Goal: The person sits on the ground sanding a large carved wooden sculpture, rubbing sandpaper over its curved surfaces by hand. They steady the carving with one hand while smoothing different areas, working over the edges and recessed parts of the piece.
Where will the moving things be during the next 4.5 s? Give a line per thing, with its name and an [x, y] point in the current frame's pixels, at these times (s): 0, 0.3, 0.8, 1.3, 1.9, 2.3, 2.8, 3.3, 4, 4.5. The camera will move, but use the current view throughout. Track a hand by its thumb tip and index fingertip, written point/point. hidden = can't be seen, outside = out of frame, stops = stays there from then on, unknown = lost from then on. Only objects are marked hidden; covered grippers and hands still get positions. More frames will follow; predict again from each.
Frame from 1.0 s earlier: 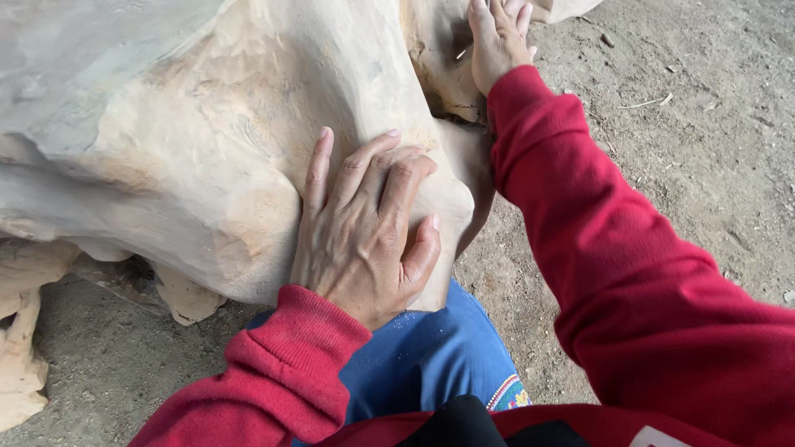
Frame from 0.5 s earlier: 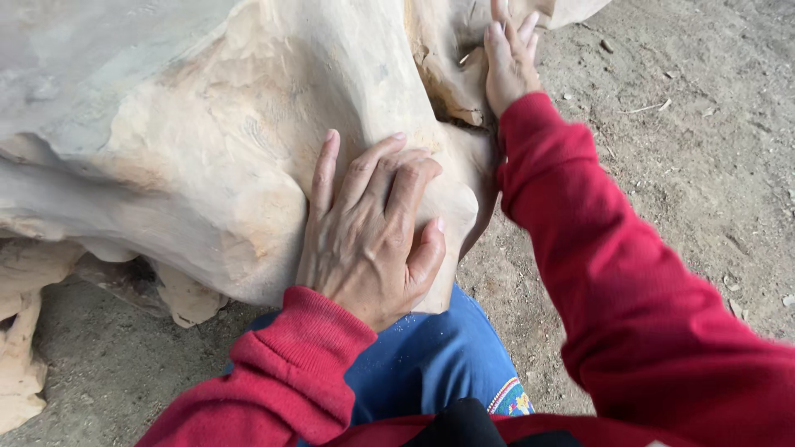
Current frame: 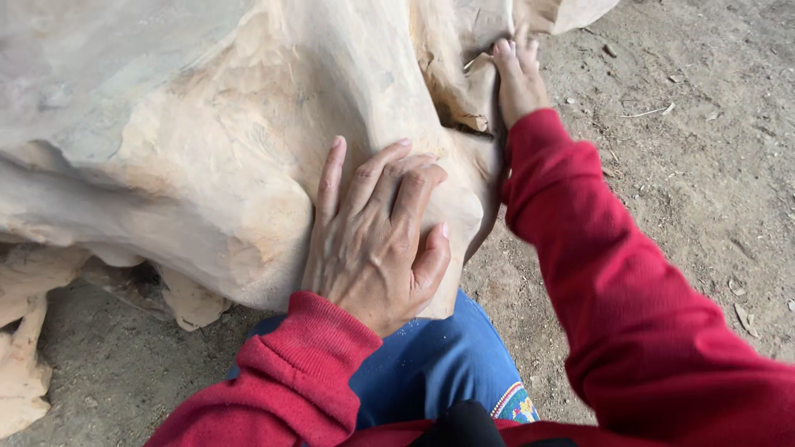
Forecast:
folded piece of sandpaper: hidden hidden hidden hidden [508, 74] [522, 89] hidden hidden hidden hidden
right hand: [503, 46]/[521, 12] [505, 81]/[512, 43] [482, 67]/[488, 21] [472, 30]/outside [517, 93]/[524, 61] [533, 86]/[528, 72] [536, 110]/[489, 113] [506, 135]/[471, 127] [514, 161]/[525, 136] [520, 133]/[532, 108]

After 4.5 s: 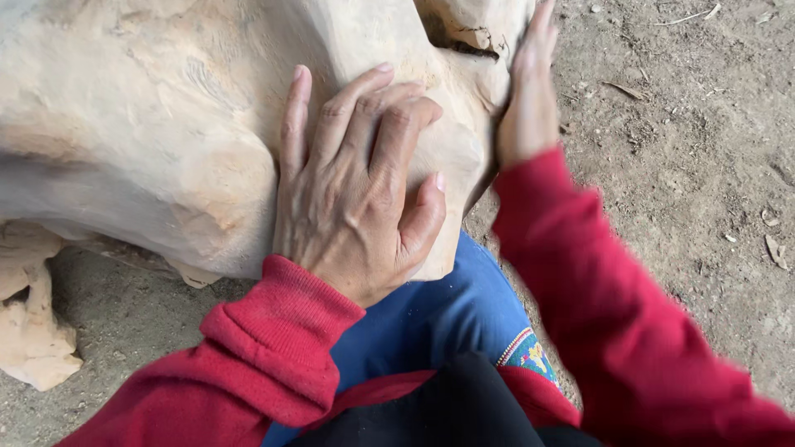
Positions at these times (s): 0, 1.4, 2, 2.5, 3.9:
folded piece of sandpaper: hidden [533, 43] [538, 34] [534, 43] [501, 3]
right hand: [534, 53]/[549, 21] [531, 72]/[531, 43] [536, 56]/[530, 35] [533, 80]/[528, 57] [526, 22]/[529, 43]

